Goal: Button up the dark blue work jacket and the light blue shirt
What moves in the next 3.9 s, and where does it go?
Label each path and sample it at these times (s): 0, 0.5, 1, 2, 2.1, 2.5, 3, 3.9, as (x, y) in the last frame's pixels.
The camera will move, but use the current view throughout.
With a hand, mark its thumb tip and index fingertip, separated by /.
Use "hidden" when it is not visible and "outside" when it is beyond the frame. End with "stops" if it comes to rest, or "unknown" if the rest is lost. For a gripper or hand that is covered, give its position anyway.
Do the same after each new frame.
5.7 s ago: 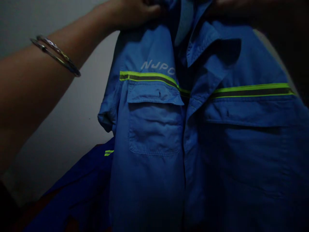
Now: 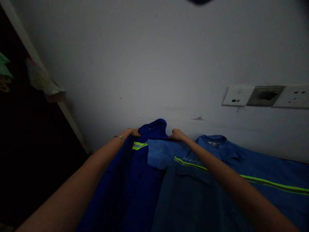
dark blue work jacket: (130, 180) (130, 182) (126, 183) (87, 141) (87, 136) (100, 100) (115, 107) (103, 158)
left hand: (140, 137)/(139, 134) (141, 139)/(140, 135) (136, 131)/(137, 129) (68, 16)/(72, 16) outside outside unknown

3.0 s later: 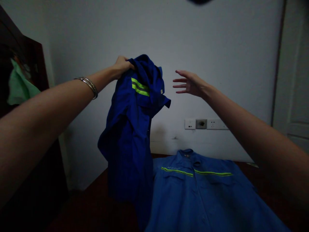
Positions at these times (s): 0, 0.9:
dark blue work jacket: (133, 132) (138, 145)
left hand: (137, 70)/(135, 68) (151, 95)/(153, 95)
right hand: (178, 73)/(175, 73) (188, 96)/(182, 91)

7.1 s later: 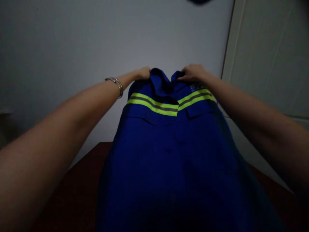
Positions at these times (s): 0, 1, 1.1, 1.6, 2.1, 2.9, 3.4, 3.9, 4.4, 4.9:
dark blue work jacket: (171, 158) (180, 162) (179, 161) (171, 163) (167, 178) (169, 184) (170, 190) (171, 190) (177, 194) (177, 203)
left hand: (155, 77)/(151, 79) (154, 98)/(151, 100) (154, 100)/(151, 101) (153, 113)/(150, 114) (153, 126)/(150, 127) (127, 133)/(128, 134) unknown
right hand: (175, 80)/(186, 75) (173, 92)/(180, 90) (172, 95)/(178, 93) (169, 111)/(174, 110) (170, 123)/(175, 123) (171, 134)/(173, 131) (160, 147)/(163, 144) stops

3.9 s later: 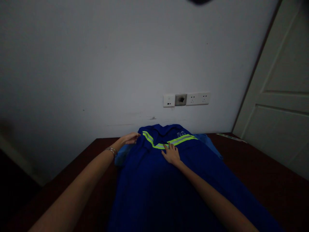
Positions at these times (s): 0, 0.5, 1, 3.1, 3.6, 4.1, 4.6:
dark blue work jacket: (167, 184) (170, 190) (169, 193) (168, 179) (168, 179) (171, 181) (172, 178)
left hand: (140, 140)/(142, 140) (118, 176)/(115, 177) (122, 180)/(119, 180) unknown
right hand: (162, 150)/(164, 144) (162, 151)/(164, 145) (162, 151)/(165, 145) (206, 161)/(203, 159) (198, 153)/(193, 149) (195, 166)/(191, 161) (213, 144)/(217, 147)

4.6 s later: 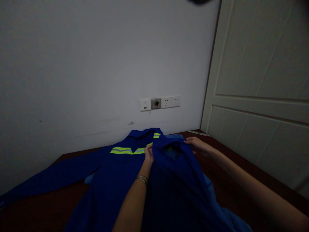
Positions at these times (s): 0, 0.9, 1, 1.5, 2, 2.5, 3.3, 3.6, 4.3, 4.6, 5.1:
dark blue work jacket: (150, 184) (151, 193) (151, 193) (155, 206) (152, 203) (148, 189) (151, 184) (148, 185) (147, 184) (148, 183) (151, 181)
left hand: (153, 145)/(155, 145) (159, 151)/(160, 150) (156, 153)/(157, 153) (156, 191)/(152, 198) (153, 192)/(152, 198) (140, 159)/(143, 159) (142, 153)/(142, 153) (138, 148)/(138, 148) (142, 151)/(143, 151) (141, 151)/(142, 150) (145, 156)/(145, 155)

